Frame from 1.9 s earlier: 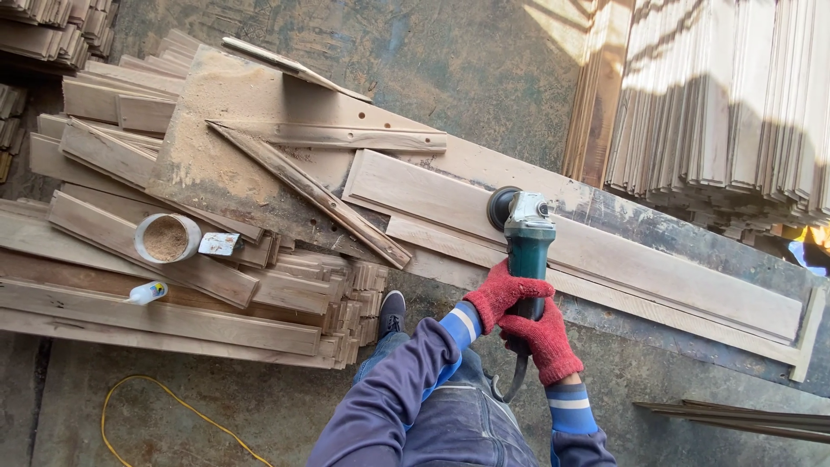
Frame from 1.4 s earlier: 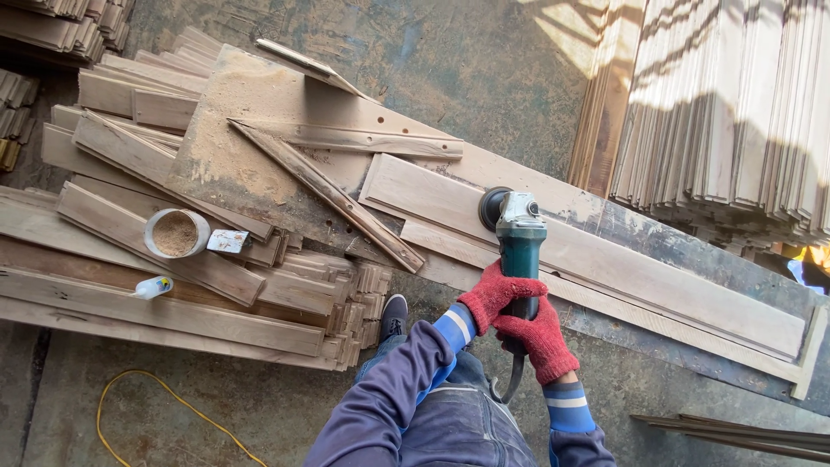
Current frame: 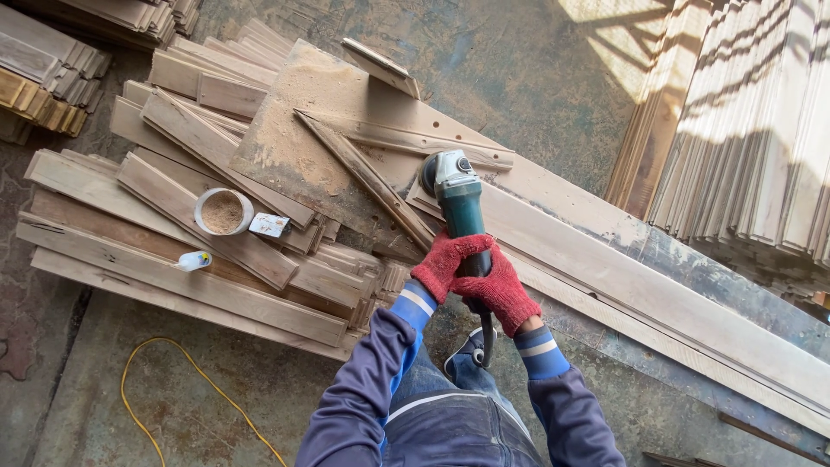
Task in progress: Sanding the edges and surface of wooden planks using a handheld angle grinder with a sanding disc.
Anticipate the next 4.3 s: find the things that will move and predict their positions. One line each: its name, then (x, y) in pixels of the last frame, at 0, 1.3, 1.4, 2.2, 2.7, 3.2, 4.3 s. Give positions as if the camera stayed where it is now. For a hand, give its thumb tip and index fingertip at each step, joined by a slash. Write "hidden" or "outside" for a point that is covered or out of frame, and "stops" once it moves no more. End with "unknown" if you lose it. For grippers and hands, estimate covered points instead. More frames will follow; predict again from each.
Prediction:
teal angle grinder with sanding disc: (462, 209) (562, 258) (574, 264) (654, 327) (642, 320) (595, 290) (474, 218)
left hand: (488, 239)/(474, 230) (580, 291)/(560, 275) (590, 299)/(571, 281) (670, 370)/(649, 342) (661, 364)/(640, 336) (620, 331)/(597, 304) (502, 248)/(488, 237)
right hand: (442, 285)/(469, 261) (538, 328)/(561, 311) (547, 332)/(570, 317) (616, 379)/(632, 375) (606, 375)/(622, 370) (563, 351)/(581, 345) (451, 291)/(477, 270)

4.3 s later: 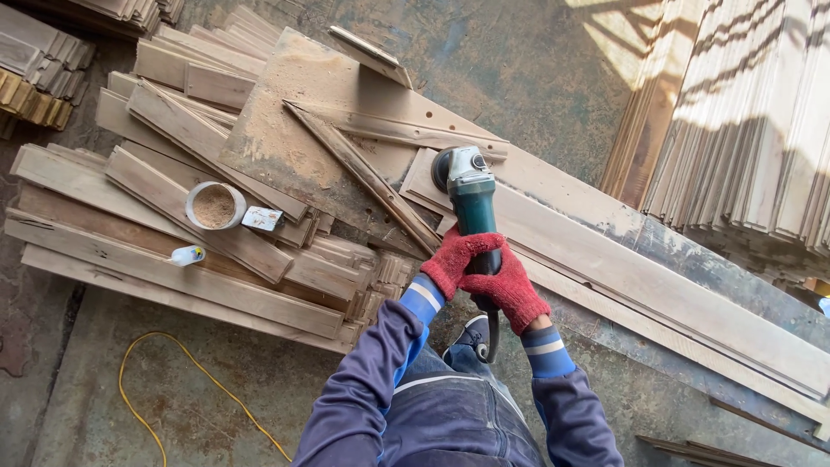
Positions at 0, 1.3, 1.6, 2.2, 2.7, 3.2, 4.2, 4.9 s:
teal angle grinder with sanding disc: (473, 206) (558, 253) (611, 287) (669, 332) (635, 330) (602, 314) (514, 269) (439, 224)
left hand: (501, 237)/(487, 226) (574, 288)/(555, 271) (622, 327)/(604, 305) (682, 376)/(662, 349) (655, 377)/(631, 346) (622, 364)/(603, 333) (546, 312)/(527, 289) (473, 254)/(461, 237)
right hand: (451, 281)/(477, 259) (524, 325)/(549, 308) (574, 346)/(596, 339) (624, 377)/(638, 376) (593, 378)/(609, 376) (560, 369)/(576, 366) (476, 336)/(506, 313) (418, 299)/(451, 259)

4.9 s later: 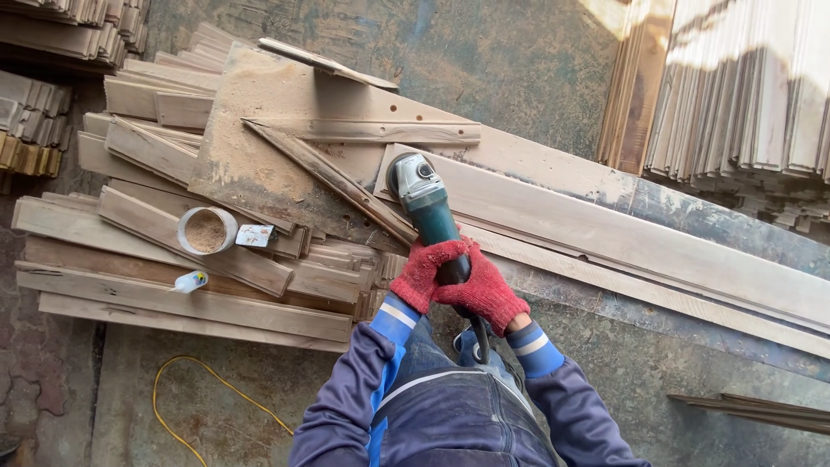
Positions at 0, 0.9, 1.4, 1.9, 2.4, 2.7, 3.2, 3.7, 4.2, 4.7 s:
teal angle grinder with sanding disc: (432, 217) (566, 244) (667, 290) (652, 279) (584, 246) (528, 228) (442, 204) stops
left hand: (469, 243)/(457, 227) (591, 282)/(573, 263) (683, 331)/(664, 308) (671, 323)/(652, 300) (608, 288)/(591, 267) (554, 265)/(538, 246) (475, 230)/(463, 220) stops
right hand: (418, 296)/(449, 250) (528, 314)/(554, 292) (620, 338)/(637, 335) (611, 332)/(630, 328) (550, 314)/(575, 304) (495, 303)/(523, 283) (421, 288)/(449, 251) (417, 288)/(447, 253) (416, 287)/(447, 255) (426, 286)/(454, 250)

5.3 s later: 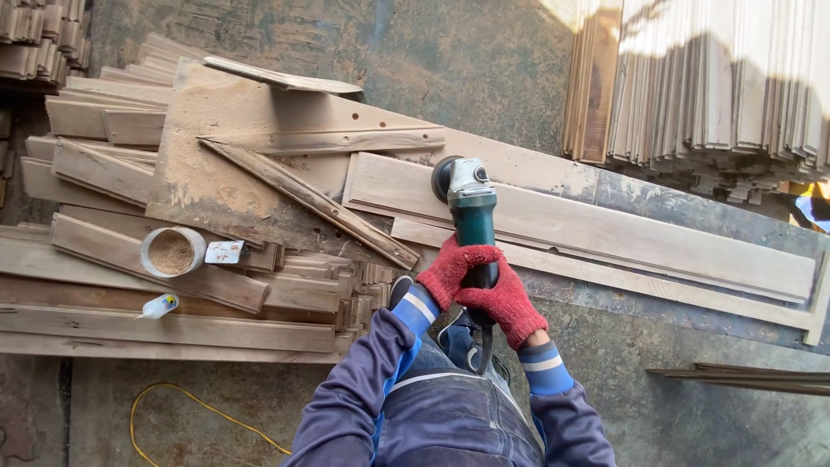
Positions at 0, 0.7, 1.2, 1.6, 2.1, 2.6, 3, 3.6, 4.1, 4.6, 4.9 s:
teal angle grinder with sanding disc: (473, 218) (402, 203) (525, 233) (612, 272) (598, 269) (536, 259) (481, 249) (393, 230) (452, 235) (429, 220) (409, 212)
left hand: (498, 250)/(486, 236) (435, 227)/(425, 217) (546, 265)/(533, 249) (629, 308)/(612, 288) (623, 310)/(603, 287) (561, 294)/(544, 273) (513, 280)/(497, 264) (431, 252)/(420, 239) (482, 263)/(469, 248) (464, 246)/(451, 235) (443, 216)/(432, 212)
right hand: (443, 296)/(471, 267) (389, 289)/(418, 248) (492, 311)/(516, 287) (572, 327)/(591, 321) (563, 330)/(583, 322) (510, 330)/(534, 314) (453, 328)/(480, 300) (377, 315)/(408, 270) (422, 320)/(451, 291) (411, 301)/(435, 265) (411, 298)/(429, 255)

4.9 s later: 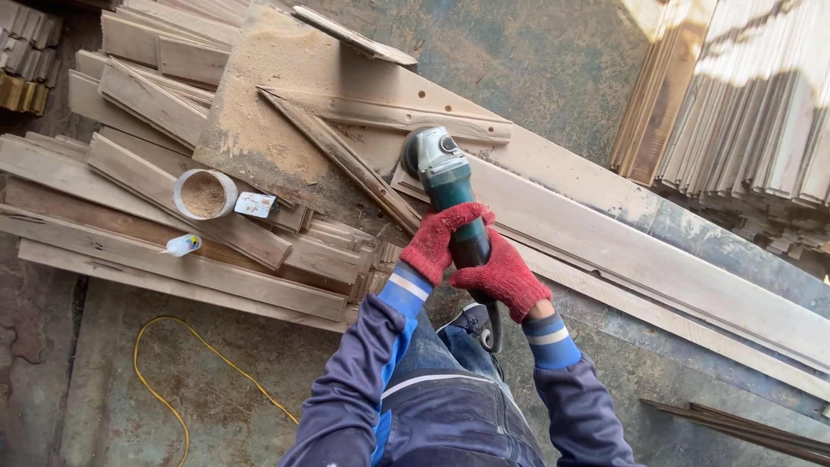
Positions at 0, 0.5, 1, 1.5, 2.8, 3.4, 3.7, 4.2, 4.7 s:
teal angle grinder with sanding disc: (453, 198) (465, 196) (465, 201) (511, 233) (579, 261) (451, 198) (463, 204) (603, 273) (613, 275)
left hand: (489, 209)/(474, 202) (500, 199)/(483, 194) (499, 207)/(484, 200) (546, 244)/(529, 230) (610, 280)/(596, 266) (485, 205)/(471, 196) (497, 211)/(483, 200) (629, 289)/(611, 274) (641, 297)/(619, 280)
right hand: (439, 288)/(462, 246) (455, 288)/(482, 257) (454, 288)/(479, 260) (482, 315)/(511, 291) (539, 329)/(560, 317) (434, 284)/(464, 254) (443, 294)/(472, 262) (558, 339)/(582, 331) (567, 336)/(588, 333)

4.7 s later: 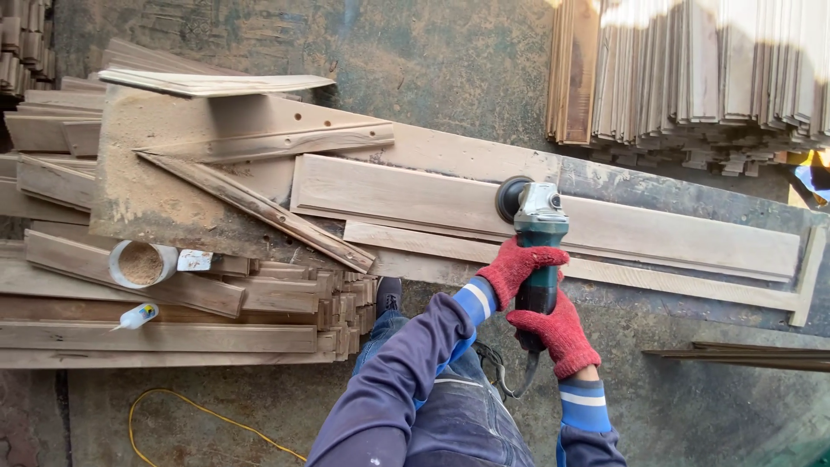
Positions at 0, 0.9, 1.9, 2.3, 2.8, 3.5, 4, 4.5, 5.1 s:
teal angle grinder with sanding disc: (538, 244) (337, 213) (579, 263) (499, 253) (367, 236) (473, 255) (557, 290) (464, 262) (329, 241)
left hand: (566, 258)/(549, 246) (366, 209)/(362, 202) (607, 283)/(585, 267) (526, 267)/(512, 253) (397, 243)/(391, 233) (494, 267)/(485, 253) (586, 310)/(569, 294) (491, 273)/(480, 259) (355, 239)/(350, 230)
right hand: (506, 315)/(530, 306) (336, 303)/(367, 265) (543, 326)/(563, 320) (465, 328)/(495, 309) (356, 326)/(391, 288) (437, 336)/(470, 312) (519, 351)/(542, 342) (438, 343)/(468, 318) (335, 324)/(366, 281)

